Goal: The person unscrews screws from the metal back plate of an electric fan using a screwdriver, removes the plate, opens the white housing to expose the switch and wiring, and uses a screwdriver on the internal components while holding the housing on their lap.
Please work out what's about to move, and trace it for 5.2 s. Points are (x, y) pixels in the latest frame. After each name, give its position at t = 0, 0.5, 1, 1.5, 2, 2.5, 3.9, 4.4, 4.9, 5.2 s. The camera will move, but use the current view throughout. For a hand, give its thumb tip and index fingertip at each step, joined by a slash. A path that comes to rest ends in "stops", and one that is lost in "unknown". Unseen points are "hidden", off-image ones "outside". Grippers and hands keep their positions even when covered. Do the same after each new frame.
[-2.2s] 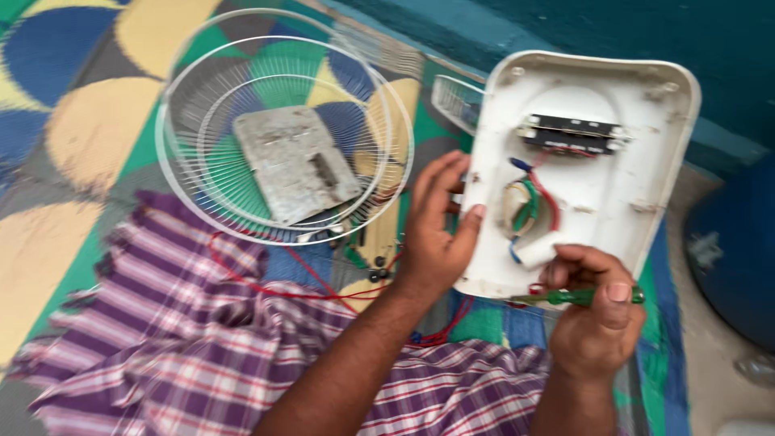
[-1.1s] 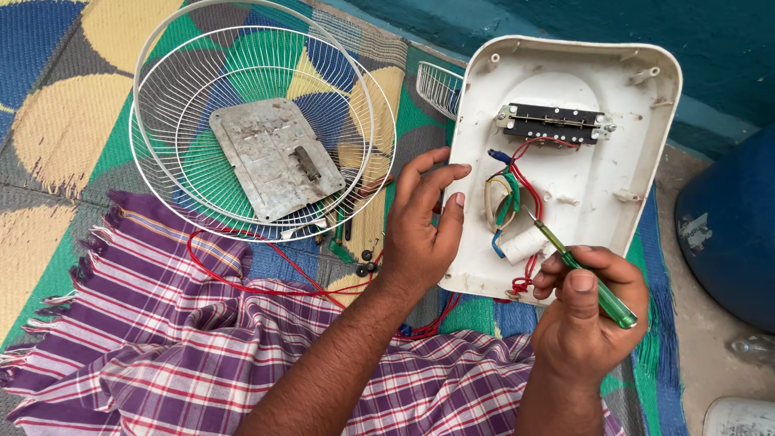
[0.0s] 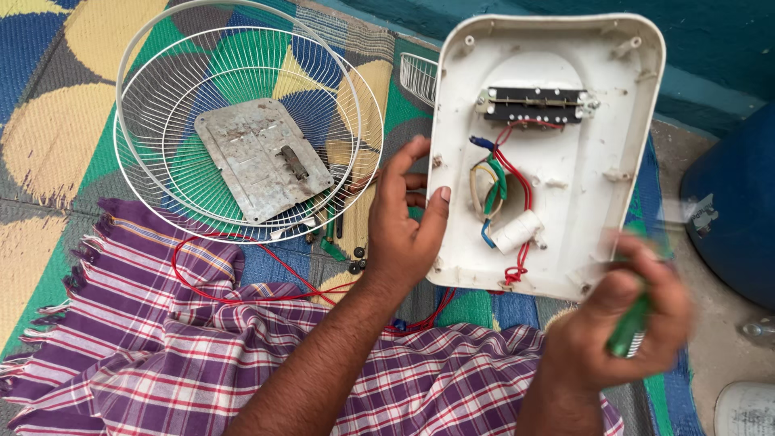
white plastic fan base housing: (545, 157) (536, 153) (535, 152) (531, 165) (523, 166) (522, 208) (546, 211) (548, 213) (512, 248) (512, 248)
small green screwdriver: (632, 317) (618, 258) (616, 258) (613, 262) (604, 259) (606, 260) (600, 258) (602, 257) (677, 288) (610, 186)
grey metal back plate: (263, 159) (263, 159) (269, 150) outside outside (511, 65) (478, 67) (465, 68) (470, 78) (471, 74)
left hand: (444, 193)/(419, 140) (322, 126)/(288, 102) (250, 167)/(237, 161) (223, 99)/(199, 91) (268, 127)/(230, 125) (373, 167)/(351, 157) (407, 154)/(409, 137) (407, 161)/(393, 139) (421, 170)/(401, 148) (428, 172)/(412, 150)
right hand: (600, 261)/(629, 244) (580, 234)/(610, 219) (582, 230)/(606, 219) (583, 236)/(606, 224) (576, 235)/(595, 223) (579, 235)/(596, 223) (574, 235)/(591, 221) (576, 234)/(592, 221) (667, 240)/(681, 235) (552, 168)/(601, 149)

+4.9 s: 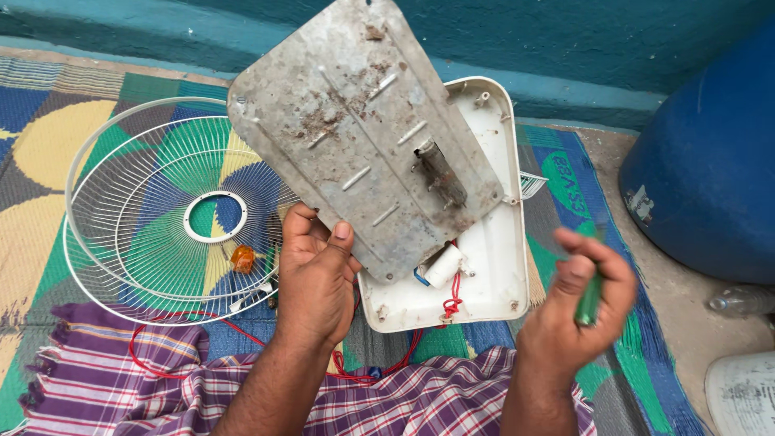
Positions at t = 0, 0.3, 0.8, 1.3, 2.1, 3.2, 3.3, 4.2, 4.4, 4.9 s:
white plastic fan base housing: (475, 248) (475, 248) (475, 248) (475, 248) (475, 248) (437, 196) (436, 194) (442, 193) stops
small green screwdriver: (590, 294) (501, 214) (498, 200) (502, 204) (577, 242) (570, 238) (573, 238) (577, 234) (577, 234) (609, 250)
grey metal back plate: (363, 139) (362, 137) (369, 140) (370, 140) (369, 134) (231, 108) (185, 110) (208, 231) (222, 231) (217, 231)
left hand: (345, 226)/(324, 209) (350, 227)/(332, 208) (362, 231)/(342, 205) (359, 229)/(340, 206) (352, 221)/(332, 203) (219, 181)/(182, 172) (172, 189)/(131, 182) (213, 251)/(199, 246) (203, 226)/(140, 226) (391, 239)/(349, 175)
right hand: (570, 251)/(582, 244) (450, 206)/(483, 182) (461, 195)/(490, 176) (461, 202)/(494, 181) (537, 227)/(572, 212) (532, 219)/(553, 214) (534, 216)/(554, 213) (540, 215)/(561, 212) (538, 215)/(561, 210) (585, 224)/(597, 207)

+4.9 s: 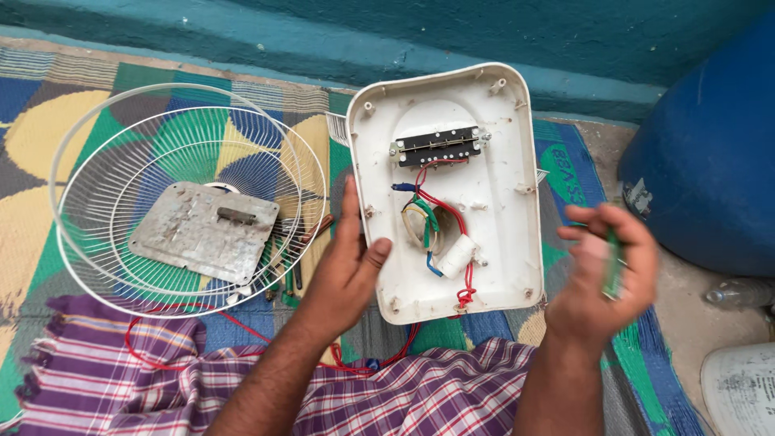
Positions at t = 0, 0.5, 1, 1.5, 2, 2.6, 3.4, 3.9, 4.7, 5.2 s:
white plastic fan base housing: (448, 196) (456, 210) (471, 223) (471, 222) (463, 211) (466, 214) (470, 198) stops
small green screwdriver: (612, 254) (537, 215) (567, 218) (570, 219) (568, 189) (587, 195) (481, 227) (439, 207) hidden hidden
left hand: (391, 240)/(349, 174) (399, 265)/(353, 173) (409, 269)/(370, 175) (411, 270)/(375, 174) (404, 264)/(360, 174) (405, 263)/(364, 174) (409, 250)/(361, 165) (410, 253)/(358, 168) (399, 245)/(399, 202) (396, 240)/(391, 224)
right hand: (588, 228)/(601, 210) (533, 231)/(551, 221) (577, 238)/(592, 226) (577, 239)/(593, 228) (572, 195)/(601, 184) (608, 212)/(653, 204) (506, 254)/(524, 234) (458, 240)/(467, 218) (536, 273)/(532, 267) (436, 375)/(441, 373)

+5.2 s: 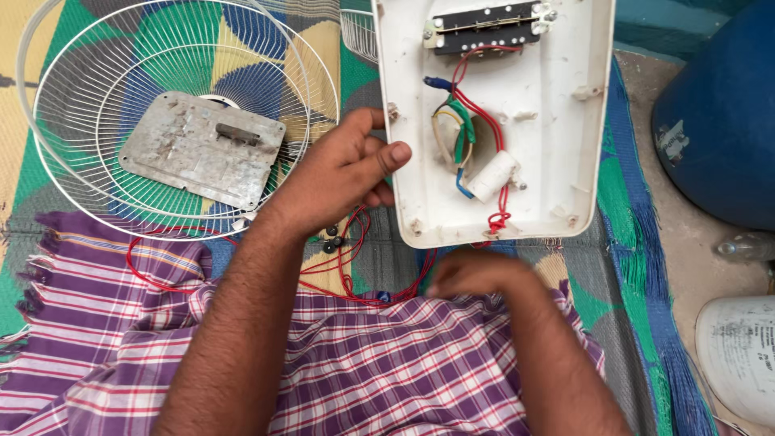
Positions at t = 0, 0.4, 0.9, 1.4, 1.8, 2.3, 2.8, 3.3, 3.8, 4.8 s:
white plastic fan base housing: (490, 103) (513, 94) (512, 92) (485, 95) (487, 104) (497, 104) (494, 101) (490, 101) (489, 102) (500, 105)
long orange-handled screwdriver: hidden hidden hidden (480, 331) outside (610, 130) (574, 104) (604, 142) (683, 180) (539, 137)
left hand: (404, 146)/(398, 133) (420, 153)/(414, 130) (423, 152)/(420, 128) (409, 146)/(403, 124) (412, 156)/(402, 118) (424, 160)/(406, 94) (419, 160)/(402, 93) (415, 160)/(400, 93) (416, 162)/(399, 95) (426, 164)/(408, 96)
right hand: (433, 295)/(439, 295) (325, 178)/(327, 168) (342, 196)/(342, 190) (512, 328)/(499, 311) outside (658, 197)/(706, 200) (593, 173)/(646, 165) (657, 200)/(730, 178) (720, 213)/outside (587, 265)/(638, 262)

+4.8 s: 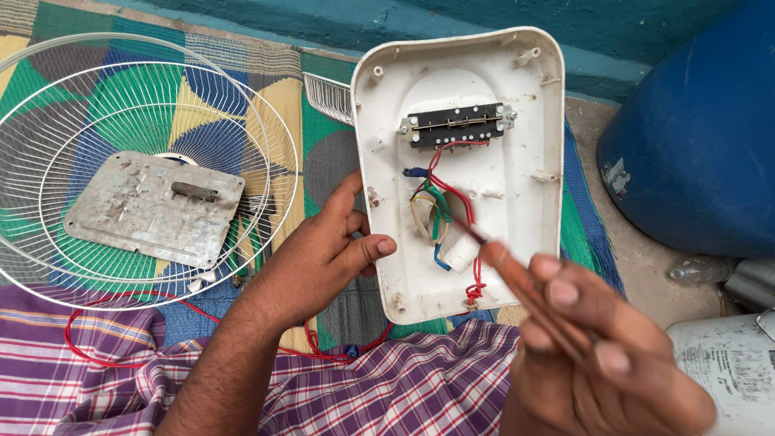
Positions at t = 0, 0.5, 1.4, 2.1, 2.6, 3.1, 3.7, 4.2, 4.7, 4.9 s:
white plastic fan base housing: (461, 176) (466, 176) (461, 175) (455, 181) (456, 182) (455, 182) (455, 181) (448, 177) (447, 175) (446, 171)
long orange-handled screwdriver: (496, 254) (523, 249) (522, 301) (521, 253) (534, 221) (546, 214) (544, 211) (549, 219) (539, 218) (540, 218)
left hand: (392, 236)/(372, 164) (397, 237)/(372, 162) (391, 236)/(366, 162) (386, 243)/(367, 169) (385, 242)/(364, 172) (386, 242)/(366, 169) (384, 242)/(365, 172) (377, 232)/(362, 166) (376, 224)/(364, 156) (371, 224)/(342, 160)
right hand: (556, 343)/(604, 345) (552, 321)/(604, 332) (598, 356)/(626, 336) (576, 311)/(664, 309) (610, 252)/(661, 234) (625, 228)/(651, 212) (618, 226)/(650, 209) (629, 237)/(659, 216) (618, 242)/(651, 222) (617, 239)/(648, 222)

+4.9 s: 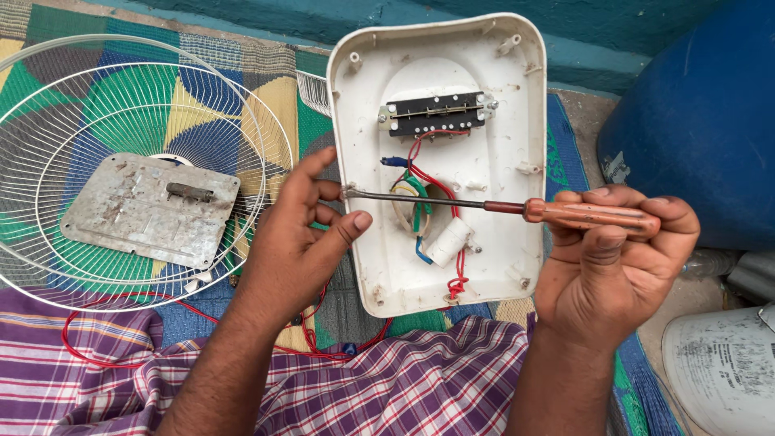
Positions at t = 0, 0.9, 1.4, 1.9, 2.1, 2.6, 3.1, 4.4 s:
white plastic fan base housing: (438, 165) (412, 157) (419, 156) (422, 157) (422, 157) (421, 156) (416, 156) (424, 163)
long orange-handled screwdriver: (534, 211) (498, 198) (505, 205) (516, 193) (516, 193) (507, 206) (510, 203) (709, 204)
left hand: (363, 220)/(333, 156) (327, 195)/(310, 186) (329, 190)/(320, 182) (335, 192)/(328, 165) (336, 191)/(321, 164) (335, 191)/(331, 179) (331, 188)/(327, 176) (363, 209)/(331, 159)
right hand: (611, 231)/(643, 213) (565, 223)/(600, 207) (577, 231)/(611, 214) (585, 207)/(608, 195) (584, 204)/(607, 192) (577, 212)/(606, 200) (578, 218)/(606, 204) (747, 230)/(732, 226)

